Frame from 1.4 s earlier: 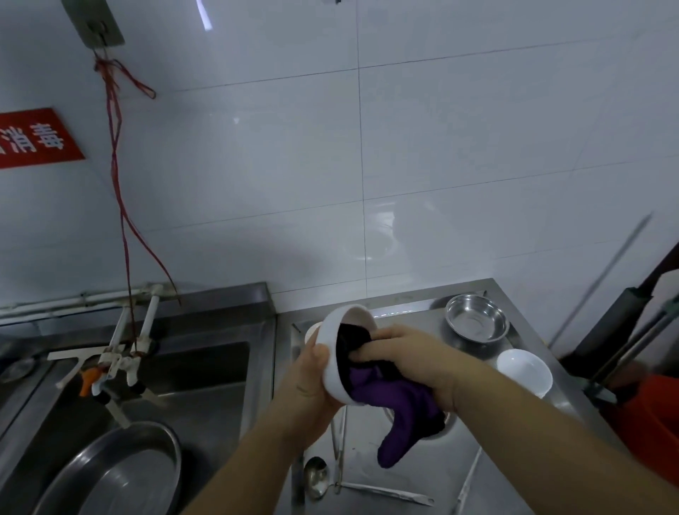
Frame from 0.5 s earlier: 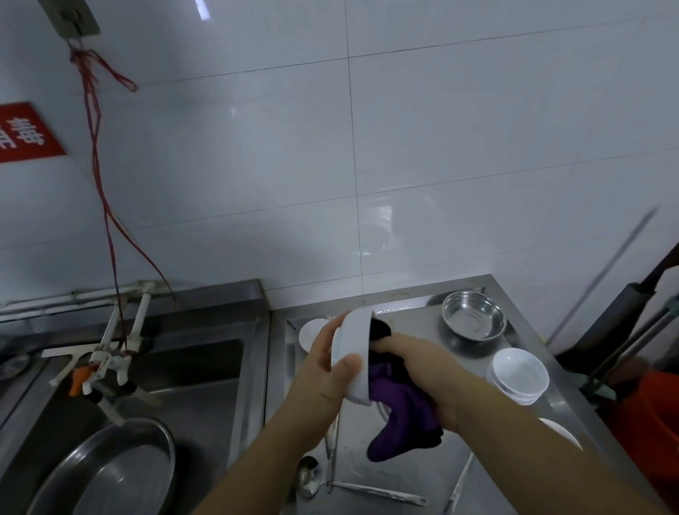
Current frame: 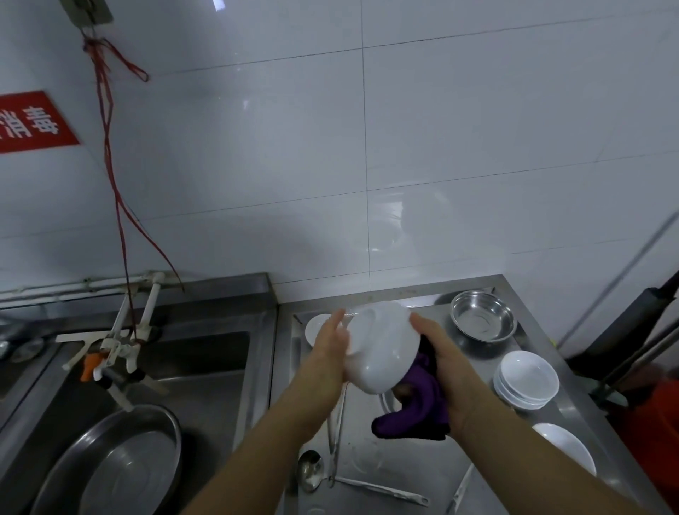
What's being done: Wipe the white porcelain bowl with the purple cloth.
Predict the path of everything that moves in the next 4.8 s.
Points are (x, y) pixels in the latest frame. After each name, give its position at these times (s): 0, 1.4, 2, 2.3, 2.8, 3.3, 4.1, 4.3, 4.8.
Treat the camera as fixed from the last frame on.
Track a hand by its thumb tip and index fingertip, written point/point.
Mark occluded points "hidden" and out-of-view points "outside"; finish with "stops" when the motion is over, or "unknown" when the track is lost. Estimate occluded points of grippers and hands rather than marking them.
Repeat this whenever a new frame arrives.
purple cloth: (418, 401) (355, 320) (420, 350) (414, 364) (387, 380) (405, 350) (385, 317) (412, 338) (411, 361)
white porcelain bowl: (380, 346) (371, 378) (367, 355) (359, 335) (337, 328) (350, 326) (391, 370) (384, 351) (378, 347)
left hand: (355, 325)/(355, 314) (366, 356)/(372, 331) (346, 359)/(352, 343) (327, 333)/(339, 319) (313, 329)/(324, 321) (318, 327)/(334, 316) (379, 352)/(386, 351) (370, 350)/(380, 344) (379, 357)/(389, 349)
right hand: (398, 316)/(377, 339) (350, 324)/(347, 293) (405, 302)/(398, 307) (414, 325)/(409, 322) (381, 344)/(390, 336) (407, 316)/(415, 305) (377, 297)/(380, 288) (405, 292)/(400, 291) (417, 325)/(412, 321)

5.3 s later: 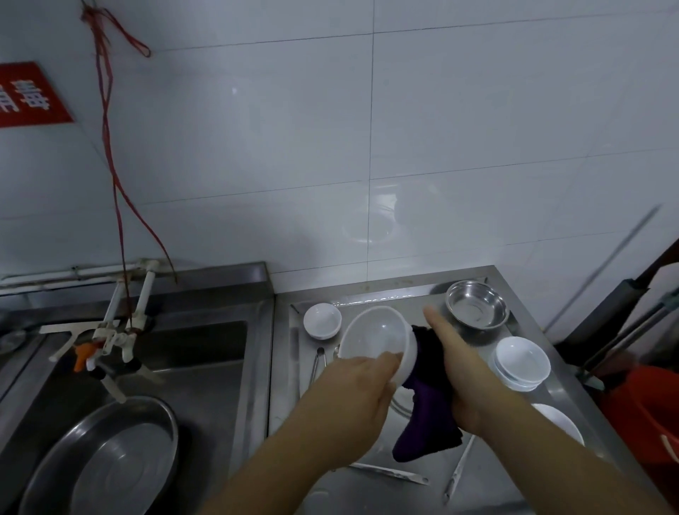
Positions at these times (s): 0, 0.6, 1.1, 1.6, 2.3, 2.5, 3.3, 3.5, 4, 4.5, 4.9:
purple cloth: (426, 404) (447, 485) outside outside (612, 466) (609, 455) (623, 425) (592, 413) (461, 409) (378, 399) (369, 400)
white porcelain bowl: (377, 344) (425, 399) (571, 445) (611, 466) (563, 429) (557, 428) stops
left hand: (393, 378)/(398, 369) (426, 440)/(435, 403) (529, 425)/(534, 411) (563, 445)/(565, 438) (532, 418)/(538, 411) (527, 422)/(531, 417) (523, 417)/(516, 413) (504, 419)/(497, 410) (389, 416)/(387, 407) (318, 374)/(317, 370) (309, 331)/(305, 339)
right hand: (415, 311)/(393, 342) (451, 396)/(425, 400) (619, 449)/(575, 443) (651, 468)/outside (595, 433)/(619, 427) (590, 429)/(613, 418) (600, 400)/(612, 387) (569, 391)/(570, 374) (440, 387)/(449, 373) (371, 377)/(376, 375) (367, 375)/(371, 379)

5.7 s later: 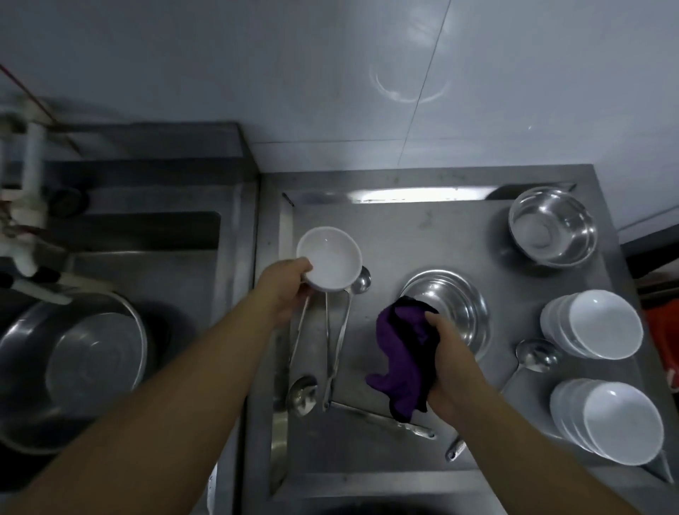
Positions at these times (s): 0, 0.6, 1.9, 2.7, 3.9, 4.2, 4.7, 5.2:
purple cloth: (403, 356) (518, 392) outside outside outside outside hidden hidden
white porcelain bowl: (329, 258) (485, 435) outside outside (650, 461) (553, 425) outside outside
left hand: (308, 270)/(311, 269) (499, 438)/(485, 371) outside/(470, 495) unknown
right hand: (405, 323)/(389, 325) (515, 416)/(530, 363) outside outside outside (636, 420)/(541, 425) unknown

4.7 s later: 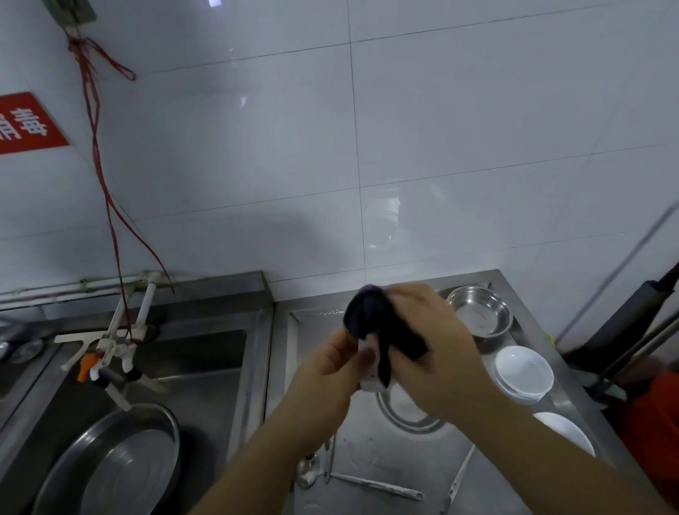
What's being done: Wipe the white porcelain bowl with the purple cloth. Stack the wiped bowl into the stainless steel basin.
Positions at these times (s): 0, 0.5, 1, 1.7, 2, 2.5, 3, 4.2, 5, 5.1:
purple cloth: (378, 321) (382, 288) (407, 354) (400, 368) (408, 371) (385, 404) (407, 354) outside outside outside
white porcelain bowl: (371, 366) (381, 362) (376, 326) (374, 323) (379, 335) (362, 313) (359, 357) (354, 462) (358, 457) (373, 457)
left hand: (365, 346)/(381, 337) (369, 363)/(378, 360) (363, 343)/(372, 333) (368, 333)/(370, 301) (364, 342)/(375, 313) (366, 337)/(376, 327) (350, 371)/(364, 352) (351, 474)/(357, 476) (365, 492)/(361, 494) (376, 493)/(378, 478)
right hand: (375, 336)/(372, 301) (380, 295)/(375, 294) (411, 299)/(382, 307) (403, 308)/(376, 315) (409, 308)/(385, 315) (392, 349)/(384, 345) (409, 329)/(401, 322) outside/(403, 498) (377, 449)/(376, 444) (393, 455)/(392, 448)

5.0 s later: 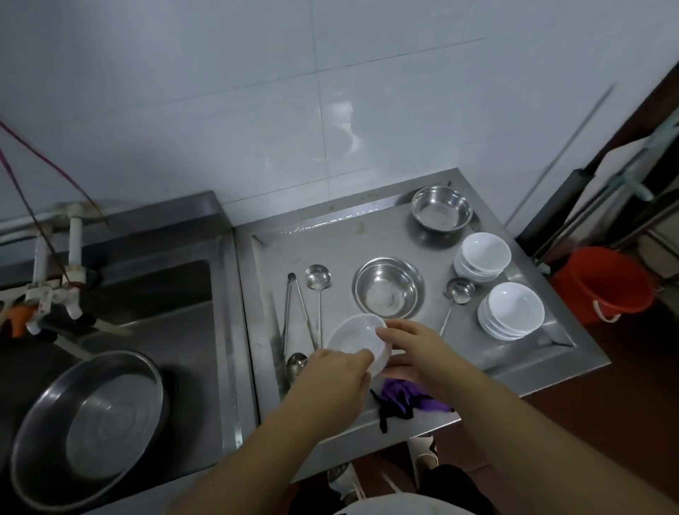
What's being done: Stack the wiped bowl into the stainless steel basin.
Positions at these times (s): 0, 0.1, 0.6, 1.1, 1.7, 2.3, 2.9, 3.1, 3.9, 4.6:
white porcelain bowl: (359, 342) (373, 339) (482, 338) (591, 345) (542, 303) (526, 298) (517, 309) (516, 311) (527, 252) (462, 183)
stack of white bowls: (509, 313) (509, 313) (509, 313) (509, 313) hidden hidden (522, 308) (521, 309) (539, 243) (475, 177)
left hand: (371, 368)/(366, 370) (383, 365)/(380, 355) (437, 335)/(449, 331) (542, 342)/(546, 335) (506, 304)/(506, 296) (495, 310)/(500, 299) (482, 311)/(491, 315) (477, 305)/(492, 309) (526, 234)/(508, 244) (450, 177)/(455, 178)
right hand: (376, 331)/(372, 330) (391, 334)/(388, 330) (510, 338)/(502, 328) (627, 340)/(611, 335) (567, 303)/(563, 298) (546, 294)/(541, 291) (524, 285)/(517, 301) (519, 288)/(511, 305) (524, 237)/(512, 252) (475, 178)/(466, 184)

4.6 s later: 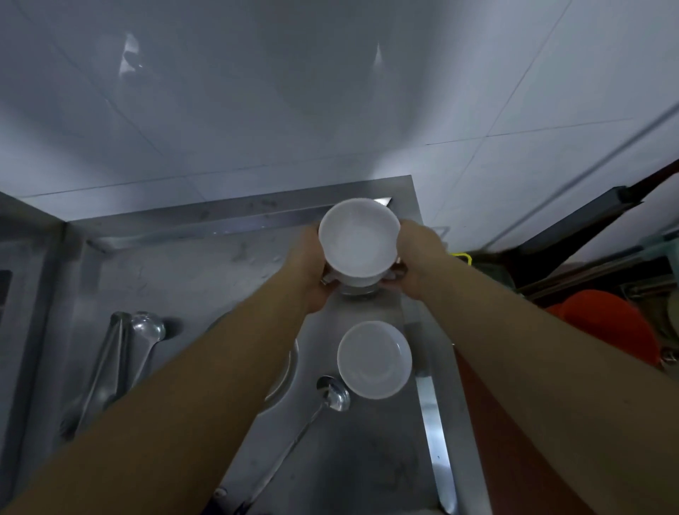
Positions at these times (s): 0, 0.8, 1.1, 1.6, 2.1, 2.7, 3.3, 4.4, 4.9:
stack of white bowls: (375, 360) (375, 360) (375, 360) (373, 357) (374, 357) (365, 242) (357, 209) (358, 218) (358, 218)
left hand: (338, 227)/(348, 228) (339, 232)/(344, 230) (316, 243)/(329, 248) (330, 332)/(345, 351) (338, 328)/(343, 340) (316, 203)/(324, 227) (314, 180)/(323, 206) (307, 313)/(309, 321) outside/(264, 512)
right hand: (391, 228)/(382, 230) (392, 216)/(379, 225) (408, 238)/(401, 249) (407, 320)/(389, 330) (405, 331)/(393, 337) (410, 209)/(393, 227) (400, 185)/(390, 199) (417, 327)/(419, 304) (365, 508)/(364, 484)

